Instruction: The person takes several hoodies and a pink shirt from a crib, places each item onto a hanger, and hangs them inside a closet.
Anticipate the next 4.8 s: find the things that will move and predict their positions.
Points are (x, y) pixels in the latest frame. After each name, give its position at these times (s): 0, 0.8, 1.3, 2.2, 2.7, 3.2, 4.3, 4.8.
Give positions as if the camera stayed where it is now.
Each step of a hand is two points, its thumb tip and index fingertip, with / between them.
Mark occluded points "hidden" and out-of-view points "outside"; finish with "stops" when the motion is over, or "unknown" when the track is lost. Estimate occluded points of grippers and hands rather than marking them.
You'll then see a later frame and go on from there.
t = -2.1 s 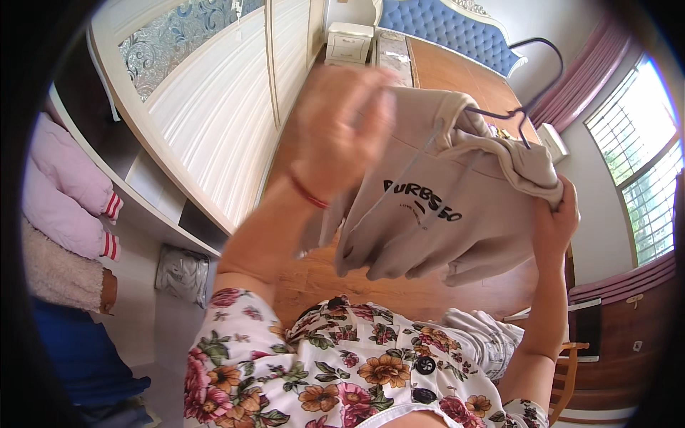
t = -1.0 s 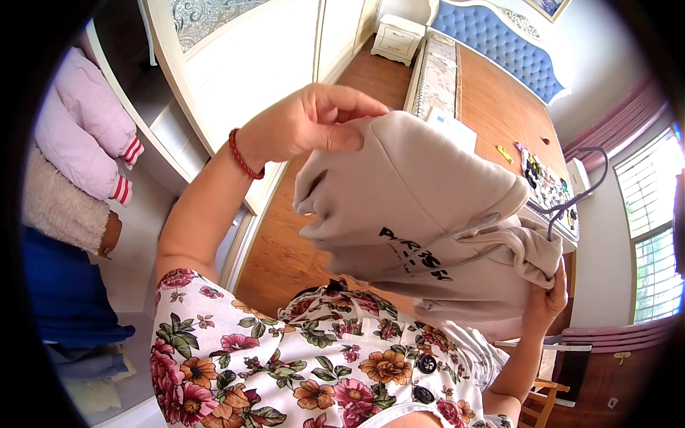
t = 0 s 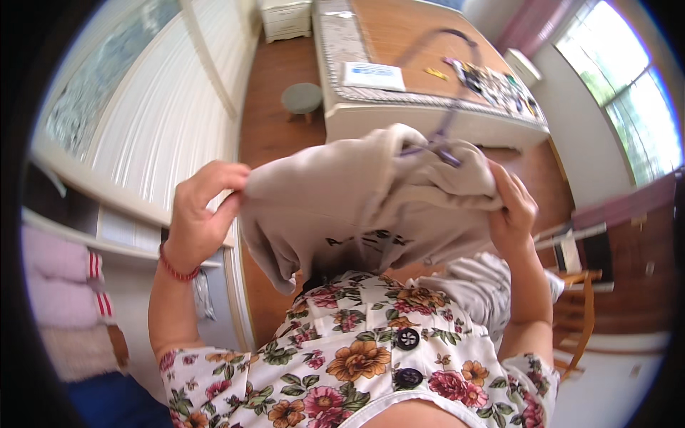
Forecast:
beige hoodie with black lettering: (369, 203) (380, 192) (380, 170) (321, 121) (259, 127) (291, 126) (309, 183) (270, 234)
purple hanger: (439, 137) (344, 114) (304, 67) hidden hidden hidden (256, 42) (221, 130)
left hand: (241, 198)/(250, 186) (350, 132)/(344, 134) (319, 87)/(313, 93) outside unknown
right hand: (492, 194)/(491, 163) (458, 199)/(466, 170) (372, 247)/(364, 244) (388, 175)/(392, 164) (401, 212)/(398, 213) (385, 224)/(380, 221) (409, 181)/(370, 108) (416, 185)/(325, 144)

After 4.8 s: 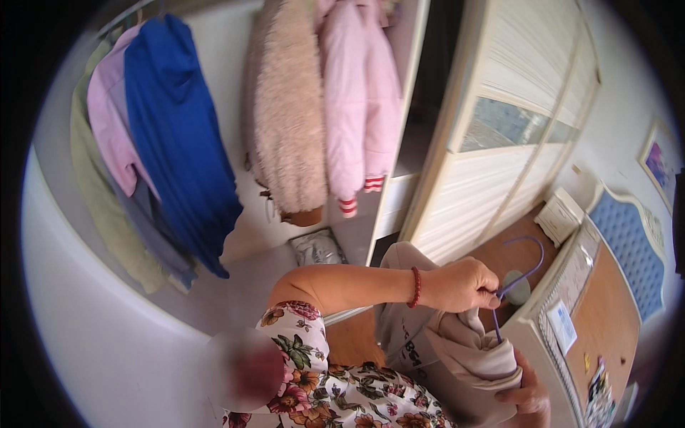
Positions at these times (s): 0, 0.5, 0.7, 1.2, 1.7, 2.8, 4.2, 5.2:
beige hoodie with black lettering: (449, 348) (411, 335) (394, 334) (309, 282) (243, 164) (220, 88) (203, 96) hidden
purple hanger: (500, 293) (457, 268) (410, 242) (283, 147) (221, 46) outside outside hidden
left hand: (506, 304)/(491, 301) (458, 278)/(442, 277) (418, 253)/(404, 252) (290, 162)/(279, 172) (248, 169)/(229, 130) (216, 34)/(216, 6) (208, 153)/(193, 132) (260, 292)/(261, 293)
right hand: (513, 402)/(509, 343) (494, 364)/(464, 318) (472, 354)/(433, 298) (393, 300)/(349, 222) (287, 116)/(280, 65) outside (186, 85)/(195, 44) (348, 324)/(349, 315)

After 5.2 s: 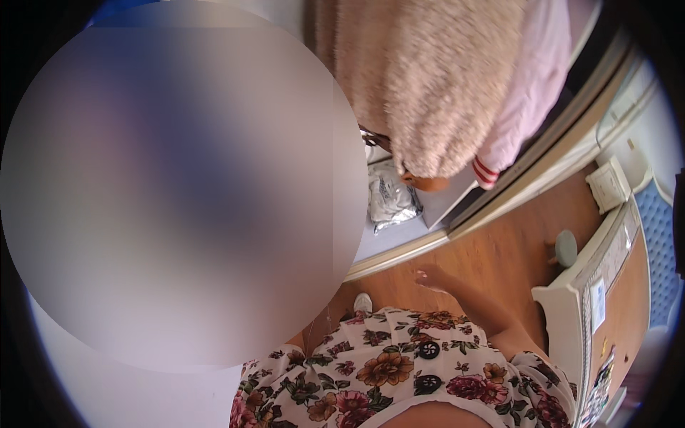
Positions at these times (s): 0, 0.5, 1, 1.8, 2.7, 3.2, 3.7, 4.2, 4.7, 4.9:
grey Autumn Travel hoodie: hidden hidden outside outside outside outside outside outside outside (551, 396)
purple hanger: hidden hidden hidden hidden hidden hidden outside outside outside (596, 423)
left hand: (315, 240)/(316, 241) (409, 299)/(405, 297) (422, 275)/(418, 274) (473, 367)/(474, 368) (451, 416)/(454, 424) (464, 410)/(465, 417) (466, 405)/(469, 416) outside outside (579, 410)/(581, 411)
right hand: (414, 281)/(413, 270) (484, 344)/(483, 341) (437, 386)/(435, 384) outside/(470, 426) outside outside outside outside outside outside

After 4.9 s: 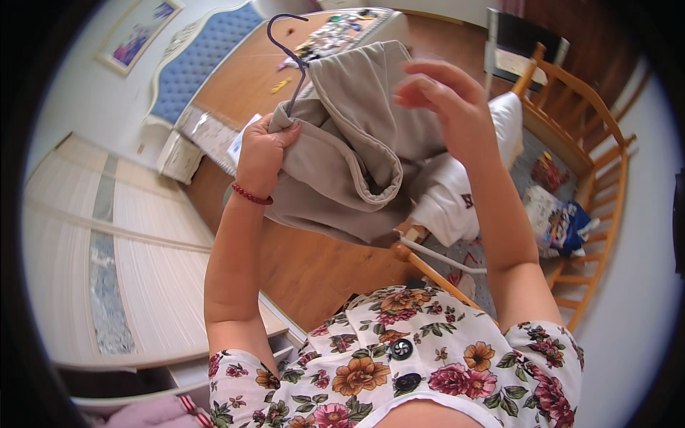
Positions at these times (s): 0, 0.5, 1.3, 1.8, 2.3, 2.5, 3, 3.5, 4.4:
grey Autumn Travel hoodie: (342, 150) (264, 216) (238, 308) (268, 337) (257, 326) (251, 333) (267, 321) (294, 326) (290, 339)
purple hanger: (303, 67) (198, 163) (156, 286) (202, 334) (184, 310) (191, 314) (205, 306) (232, 306) (239, 319)
left hand: (305, 124)/(308, 116) (199, 223)/(202, 213) (168, 351)/(166, 341) (212, 385)/(211, 375) (193, 360)/(190, 349) (195, 361)/(191, 350) (222, 373)/(201, 373) (247, 384)/(233, 381) (225, 371)/(228, 367)
right hand: (424, 85)/(407, 74) (250, 205)/(244, 177) (224, 235)/(205, 227) (241, 260)/(228, 261) (245, 273)/(238, 264) (249, 290)/(244, 282) (276, 264)/(273, 260) (300, 248)/(285, 243) (309, 291)/(297, 282)

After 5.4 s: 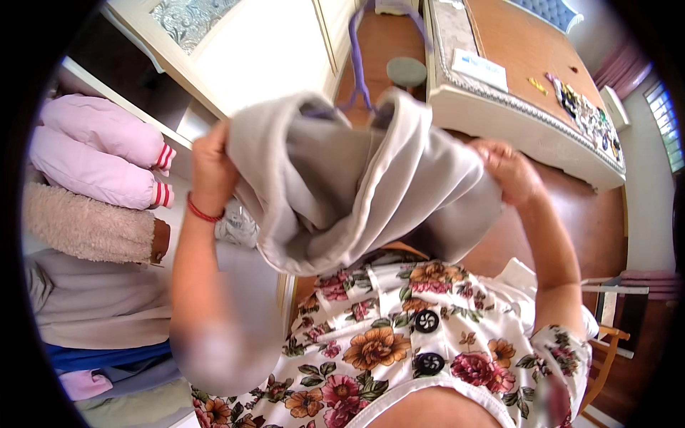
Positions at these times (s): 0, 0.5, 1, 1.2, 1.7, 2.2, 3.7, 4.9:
grey Autumn Travel hoodie: (359, 182) (343, 184) (351, 143) (371, 144) (410, 153) (411, 157) (382, 120) (299, 183)
purple hanger: (360, 83) (381, 108) (414, 36) (411, 39) (440, 71) (452, 83) (316, 23) (241, 87)
left hand: (234, 143)/(241, 129) (258, 141)/(267, 128) (320, 199)/(316, 164) (278, 164)/(259, 142) (356, 194)/(365, 169) (342, 200)/(351, 191) (253, 122)/(252, 117) (202, 191)/(202, 212)
right hand: (476, 150)/(461, 153) (434, 181)/(416, 146) (445, 135)/(429, 113) (445, 132)/(431, 114) (467, 152)/(453, 137) (480, 161)/(470, 145) (507, 68)/(502, 59) (388, 51)/(382, 56)

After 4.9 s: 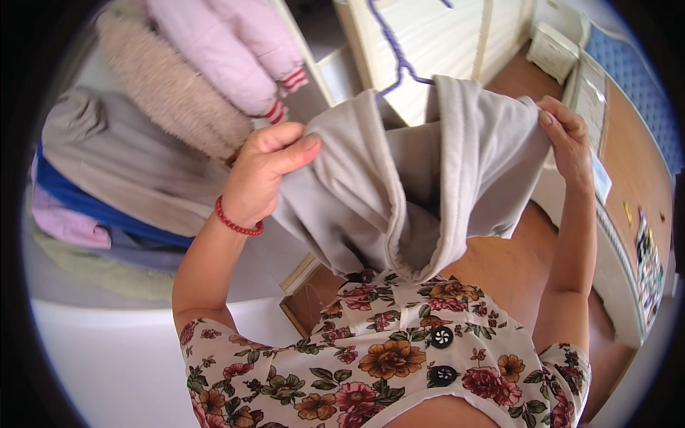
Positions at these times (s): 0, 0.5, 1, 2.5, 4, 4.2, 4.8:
grey Autumn Travel hoodie: (407, 182) (386, 175) (362, 174) (133, 297) (107, 99) (113, 101) (123, 112)
purple hanger: (402, 62) (405, 35) (329, 41) hidden hidden hidden hidden
left hand: (315, 135)/(304, 153) (280, 158)/(287, 155) (243, 208)/(237, 201) (93, 402)/(93, 383) unknown
right hand: (542, 113)/(534, 113) (532, 92)/(527, 85) (492, 81)/(488, 79) (175, 182)/(170, 153) (137, 95)/(132, 87) (147, 93)/(142, 86) (165, 115)/(167, 111)

